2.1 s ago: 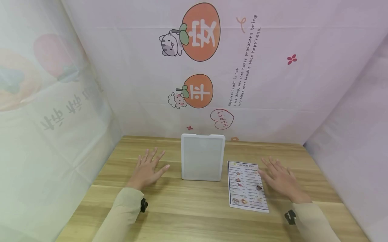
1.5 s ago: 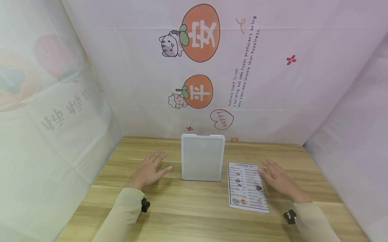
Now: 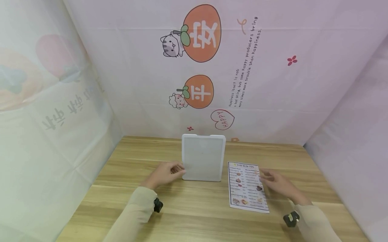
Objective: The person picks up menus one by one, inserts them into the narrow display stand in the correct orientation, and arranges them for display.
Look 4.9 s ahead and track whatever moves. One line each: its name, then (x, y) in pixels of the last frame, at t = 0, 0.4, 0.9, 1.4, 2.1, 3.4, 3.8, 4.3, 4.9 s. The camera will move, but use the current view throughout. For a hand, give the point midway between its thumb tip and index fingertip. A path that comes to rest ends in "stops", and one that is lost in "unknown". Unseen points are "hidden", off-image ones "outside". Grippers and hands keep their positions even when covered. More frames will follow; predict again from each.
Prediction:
left hand: (188, 171) (198, 174) (211, 177) (221, 179) (231, 180) (235, 179) (237, 181) (237, 180) (238, 178)
right hand: (263, 174) (265, 176) (265, 178) (265, 180) (265, 180) (266, 182) (266, 181) stops

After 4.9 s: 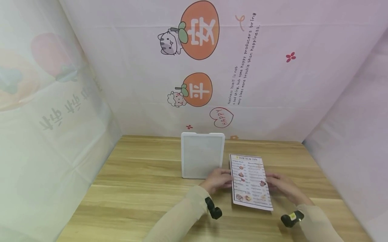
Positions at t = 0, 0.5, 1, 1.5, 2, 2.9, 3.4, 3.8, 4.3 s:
printed paper menu: (250, 180) (249, 179) (248, 175) (248, 170) (246, 165) (237, 151) (230, 144) (227, 138) (222, 132)
left hand: (237, 176) (238, 174) (236, 170) (236, 165) (234, 161) (223, 148) (216, 142) (212, 137) (208, 131)
right hand: (268, 177) (270, 176) (268, 173) (268, 169) (267, 164) (257, 150) (250, 143) (247, 137) (242, 130)

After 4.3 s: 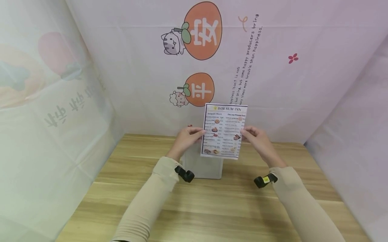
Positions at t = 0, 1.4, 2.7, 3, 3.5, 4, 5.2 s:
printed paper menu: (224, 132) (216, 109) (212, 104) (211, 104) (209, 105) (207, 106) (206, 111)
left hand: (209, 131) (201, 110) (197, 107) (196, 107) (195, 108) (193, 109) (192, 113)
right hand: (244, 130) (238, 109) (234, 103) (234, 103) (231, 104) (229, 104) (228, 110)

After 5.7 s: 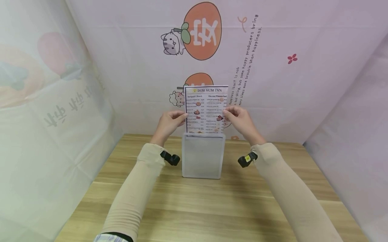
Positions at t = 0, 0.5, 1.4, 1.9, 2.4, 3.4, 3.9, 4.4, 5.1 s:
printed paper menu: (206, 113) (206, 115) (205, 119) (205, 120) (204, 122) (204, 127) (204, 130) stops
left hand: (191, 114) (192, 116) (191, 120) (191, 119) (190, 122) (190, 127) stops
right hand: (227, 112) (227, 115) (226, 118) (225, 119) (225, 121) (225, 126) (224, 129) stops

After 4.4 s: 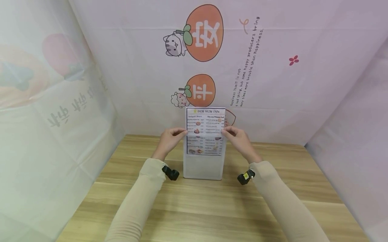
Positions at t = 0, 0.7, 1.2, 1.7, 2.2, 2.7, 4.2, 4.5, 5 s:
printed paper menu: (205, 132) (205, 133) (205, 133) (205, 133) (206, 133) (205, 136) (205, 140) stops

